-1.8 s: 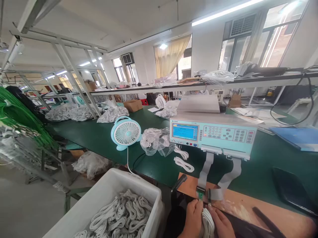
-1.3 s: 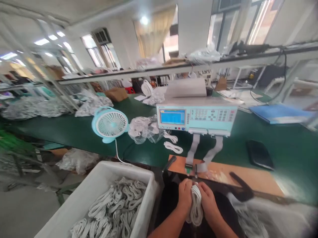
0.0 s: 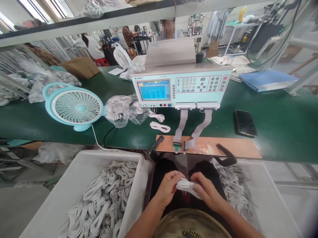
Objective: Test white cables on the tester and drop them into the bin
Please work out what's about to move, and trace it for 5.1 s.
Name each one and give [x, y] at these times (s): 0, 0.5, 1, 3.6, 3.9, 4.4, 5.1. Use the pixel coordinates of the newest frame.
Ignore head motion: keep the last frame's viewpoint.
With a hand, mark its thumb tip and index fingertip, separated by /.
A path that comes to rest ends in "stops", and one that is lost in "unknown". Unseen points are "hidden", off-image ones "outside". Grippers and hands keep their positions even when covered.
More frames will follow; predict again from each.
coiled white cable: [189, 187] [185, 185] [183, 167] hidden [184, 169] [185, 171] hidden
coiled white cable: hidden hidden hidden hidden [110, 195] [181, 181] [195, 189]
coiled white cable: hidden hidden hidden hidden [100, 205] [176, 180] [188, 195]
left hand: [182, 174]/[183, 178] [186, 169]/[188, 173] [180, 159]/[181, 162] [87, 214]/[90, 208] [100, 175]/[101, 175] [179, 154]/[179, 161] [189, 169]/[185, 169]
right hand: [194, 183]/[192, 183] [184, 174]/[185, 178] [184, 157]/[184, 161] unknown

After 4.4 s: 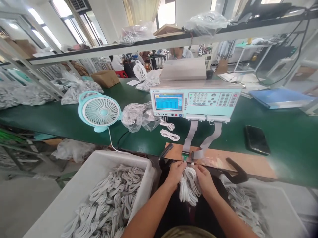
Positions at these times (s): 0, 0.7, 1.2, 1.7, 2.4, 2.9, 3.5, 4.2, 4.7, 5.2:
coiled white cable: [189, 192] [203, 202] [203, 187] [199, 190] [194, 182] [194, 179] [193, 179] [191, 180] stops
coiled white cable: [183, 190] [196, 207] [186, 208] [187, 206] [185, 196] [184, 193] [182, 190] hidden hidden hidden
left hand: [188, 163]/[187, 170] [198, 179]/[194, 179] [198, 185]/[197, 182] [193, 179]/[192, 184] [190, 170]/[188, 174] [188, 168]/[188, 176] [186, 163]/[189, 170] [188, 159]/[187, 170] stops
right hand: [191, 166]/[192, 171] [202, 195]/[199, 201] [203, 192]/[201, 188] [206, 188]/[198, 182] [194, 170]/[193, 175] [193, 165]/[192, 170] [192, 165]/[190, 167] [192, 166]/[189, 167] [192, 167]/[190, 170] unknown

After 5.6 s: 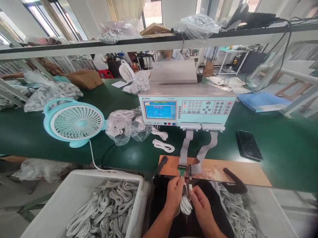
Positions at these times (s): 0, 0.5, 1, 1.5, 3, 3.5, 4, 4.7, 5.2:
coiled white cable: [186, 205] [186, 201] [190, 201] [190, 199] [234, 211] hidden hidden hidden hidden
coiled white cable: hidden [179, 209] [180, 210] [179, 212] [192, 223] [207, 215] [202, 209] [194, 222] [194, 203]
left hand: [185, 176]/[187, 185] [184, 176]/[187, 185] [185, 177]/[185, 187] [184, 178]/[186, 187] [183, 186]/[187, 194] [200, 211]/[200, 209] [201, 203]/[196, 205] [190, 199]/[192, 197] [190, 190]/[189, 187]
right hand: [191, 188]/[191, 196] [195, 191]/[192, 196] [189, 186]/[194, 192] [190, 183]/[192, 190] [228, 212]/[230, 204] [207, 214]/[207, 217] [202, 206]/[203, 210] [199, 219]/[193, 219] [194, 188]/[194, 194]

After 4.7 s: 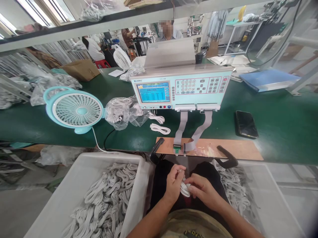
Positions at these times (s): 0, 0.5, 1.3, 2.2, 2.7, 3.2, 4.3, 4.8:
coiled white cable: [185, 188] [186, 175] [185, 171] hidden hidden [180, 170] [218, 184] hidden
coiled white cable: hidden hidden hidden hidden hidden hidden [187, 205] [193, 202]
coiled white cable: hidden hidden hidden hidden hidden hidden [176, 202] [188, 204]
left hand: [183, 172]/[185, 171] [183, 164]/[183, 162] [177, 159]/[177, 167] [160, 163]/[163, 163] [91, 208]/[86, 207] unknown
right hand: [189, 186]/[185, 187] [186, 162]/[187, 168] [183, 157]/[183, 161] unknown

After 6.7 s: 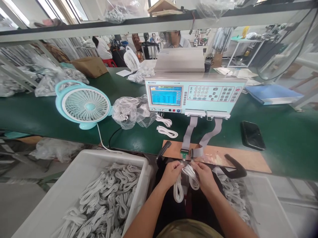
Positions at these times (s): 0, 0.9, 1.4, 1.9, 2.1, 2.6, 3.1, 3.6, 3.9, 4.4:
coiled white cable: [192, 177] [193, 178] [192, 178] [191, 175] [191, 172] [196, 188] hidden hidden hidden hidden
coiled white cable: [178, 189] [184, 188] [186, 186] [184, 182] [185, 177] [190, 202] [202, 187] [193, 178] [191, 180] [189, 179]
left hand: [185, 164]/[181, 172] [186, 163]/[185, 170] [185, 163]/[186, 170] [186, 161]/[184, 170] [188, 160]/[184, 170] [192, 167]/[191, 175] [203, 178]/[201, 180] [194, 179]/[193, 177] [190, 169]/[187, 172] [188, 165]/[187, 173]

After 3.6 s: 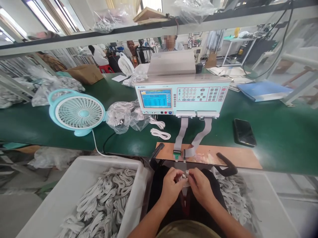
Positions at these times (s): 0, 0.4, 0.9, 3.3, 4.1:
coiled white cable: [185, 178] [183, 180] [181, 180] [175, 174] [182, 180]
left hand: [185, 179]/[185, 178] [182, 170]/[179, 173] [179, 165]/[179, 174] unknown
right hand: [189, 175]/[187, 176] [184, 166]/[184, 170] [183, 164]/[184, 168] [180, 165]/[180, 165] [183, 165]/[185, 171]

